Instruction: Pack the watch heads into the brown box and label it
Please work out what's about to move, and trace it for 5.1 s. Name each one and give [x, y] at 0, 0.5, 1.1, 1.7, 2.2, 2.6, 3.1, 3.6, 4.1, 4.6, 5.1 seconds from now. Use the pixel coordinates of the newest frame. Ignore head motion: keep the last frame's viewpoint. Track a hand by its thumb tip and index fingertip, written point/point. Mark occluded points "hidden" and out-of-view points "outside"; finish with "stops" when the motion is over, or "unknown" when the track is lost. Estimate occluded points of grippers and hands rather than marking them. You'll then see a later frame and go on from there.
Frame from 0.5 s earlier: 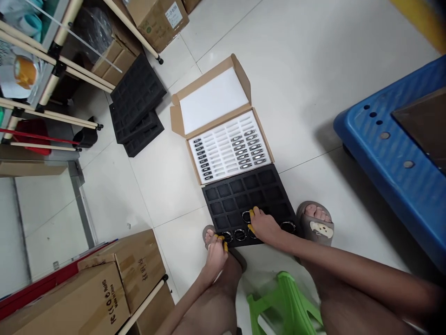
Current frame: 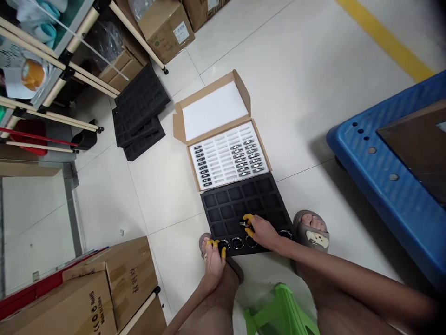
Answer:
round watch head: [245, 222] [253, 137] [248, 133] [248, 134] stops
round watch head: [236, 244] [236, 244] [236, 244] [236, 244] [236, 244] [237, 242] [237, 243] [230, 184] [231, 133] [235, 135] [234, 139]
round watch head: [284, 234] [284, 234] [284, 234] [284, 234] [284, 234] [285, 236] [284, 236] [282, 232] [248, 124] [247, 131] [245, 132]
right hand: [251, 228]/[246, 220] [257, 138]/[254, 131] [254, 133]/[248, 131] [252, 135]/[251, 138] [268, 176]/[263, 175] [288, 237]/[282, 228] [290, 244]/[283, 231] [286, 230]/[281, 225] [252, 124]/[247, 118] [250, 131]/[250, 131] [251, 135]/[248, 135]

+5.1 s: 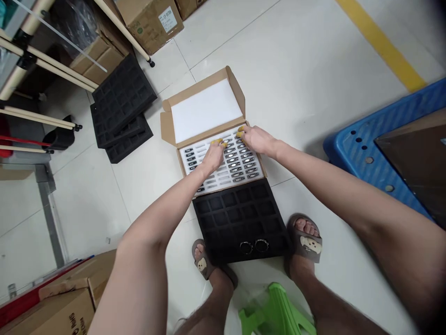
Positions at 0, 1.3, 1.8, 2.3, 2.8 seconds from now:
round watch head: [246, 248] [245, 245] [222, 131] [229, 130] [226, 133]
round watch head: [261, 246] [256, 234] [241, 125] stops
left hand: [221, 152]/[229, 149] [242, 246]/[245, 241] [219, 133]/[225, 122] [223, 136]/[228, 134] [221, 137]/[224, 137]
right hand: [245, 140]/[242, 139] [261, 231]/[256, 229] [247, 124]/[241, 119] [244, 127]/[238, 126] [242, 129]/[241, 131]

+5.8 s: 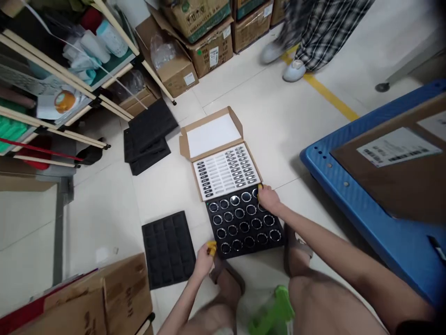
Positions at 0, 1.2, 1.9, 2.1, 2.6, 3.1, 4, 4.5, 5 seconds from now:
round watch head: [246, 196] [241, 195] [220, 187] stops
round watch head: [256, 193] [251, 182] [229, 184] stops
round watch head: [224, 204] [224, 204] [224, 204] [224, 204] [224, 204] [224, 204] [223, 203] [218, 185] [219, 185]
round watch head: [235, 200] [235, 200] [235, 200] [235, 200] [235, 200] [235, 200] [228, 180] [228, 182] [229, 184]
right hand: [261, 195]/[260, 189] [250, 183]/[246, 179] [234, 184]/[230, 185] [234, 188]/[231, 189] [235, 189]/[233, 191] [241, 202]/[237, 199] [231, 181]/[228, 178] [230, 181]/[228, 180] [232, 185]/[231, 186]

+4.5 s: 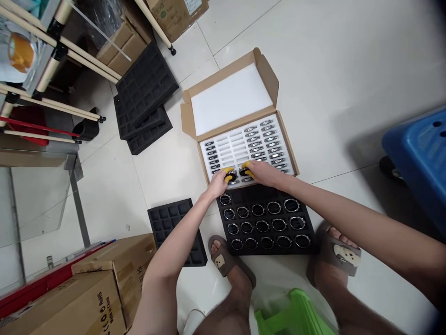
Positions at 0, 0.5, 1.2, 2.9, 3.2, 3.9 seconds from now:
round watch head: [225, 199] [225, 199] [225, 199] [225, 200] [223, 194] [232, 171]
round watch head: [291, 205] [291, 205] [292, 204] [245, 166] [245, 165] [246, 169]
left hand: [229, 176]/[234, 168] [231, 180]/[235, 176] [229, 181]/[236, 176] [226, 203]/[224, 197] [225, 195]/[224, 187] [228, 175]/[233, 170]
right hand: [248, 171]/[245, 169] [250, 177]/[249, 178] [289, 203]/[284, 199] [248, 165]/[243, 162] [247, 167]/[243, 163] [250, 171]/[249, 172]

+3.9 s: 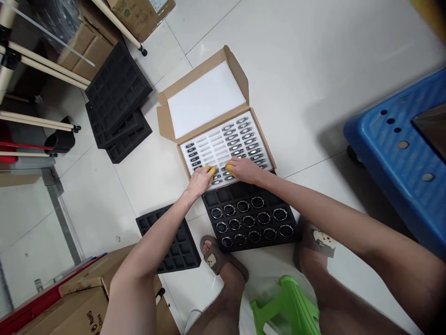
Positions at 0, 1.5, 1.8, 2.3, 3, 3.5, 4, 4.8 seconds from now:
round watch head: [242, 206] [242, 208] [242, 210] [208, 166] [213, 167] [211, 168] stops
round watch head: [257, 202] [257, 203] [235, 173] [222, 160] [224, 164] stops
round watch head: [217, 213] [217, 213] [217, 213] [217, 213] [217, 213] [217, 213] [216, 215] [209, 184]
left hand: [211, 176]/[215, 171] [243, 213]/[240, 206] [243, 212]/[243, 208] [205, 167]/[211, 160] [211, 171]/[215, 168] [205, 173]/[213, 170] [211, 222]/[213, 216] [205, 185]/[205, 178]
right hand: [230, 171]/[230, 172] [263, 208]/[254, 202] [238, 172]/[235, 167] [229, 158]/[222, 156] [225, 165]/[227, 165] [226, 166]/[227, 166] [226, 199]/[226, 198] [234, 215]/[229, 211]

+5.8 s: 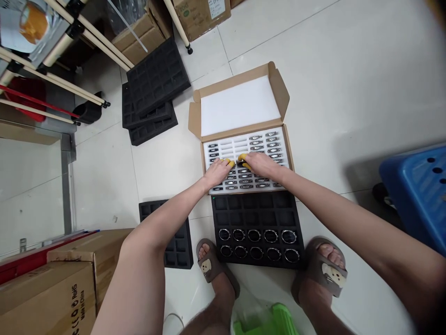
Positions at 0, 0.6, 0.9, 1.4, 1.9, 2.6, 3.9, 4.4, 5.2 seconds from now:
round watch head: [224, 234] [224, 234] [224, 234] [225, 234] [223, 234] [224, 156] [228, 163] stops
round watch head: [289, 236] [289, 236] [289, 236] [289, 237] [288, 235] [262, 174] [243, 160] stops
round watch head: [238, 234] [238, 234] [238, 234] [238, 234] [238, 234] [238, 234] [238, 234] [237, 235] [224, 168]
round watch head: [271, 235] [271, 235] [271, 235] [271, 235] [271, 235] [271, 235] [271, 235] [271, 236] [262, 184]
left hand: [227, 169]/[232, 167] [227, 170]/[229, 169] [225, 170]/[230, 170] [221, 234]/[226, 231] [222, 243]/[217, 237] [225, 158]/[230, 151] [223, 172]/[232, 166] [233, 244]/[235, 236] [224, 168]/[224, 160]
right hand: [245, 164]/[243, 160] [244, 167]/[246, 167] [246, 167]/[245, 168] [304, 245]/[301, 239] [295, 247]/[289, 239] [264, 174]/[261, 167] [246, 161]/[244, 163] [278, 245]/[272, 234] [263, 180]/[258, 176]

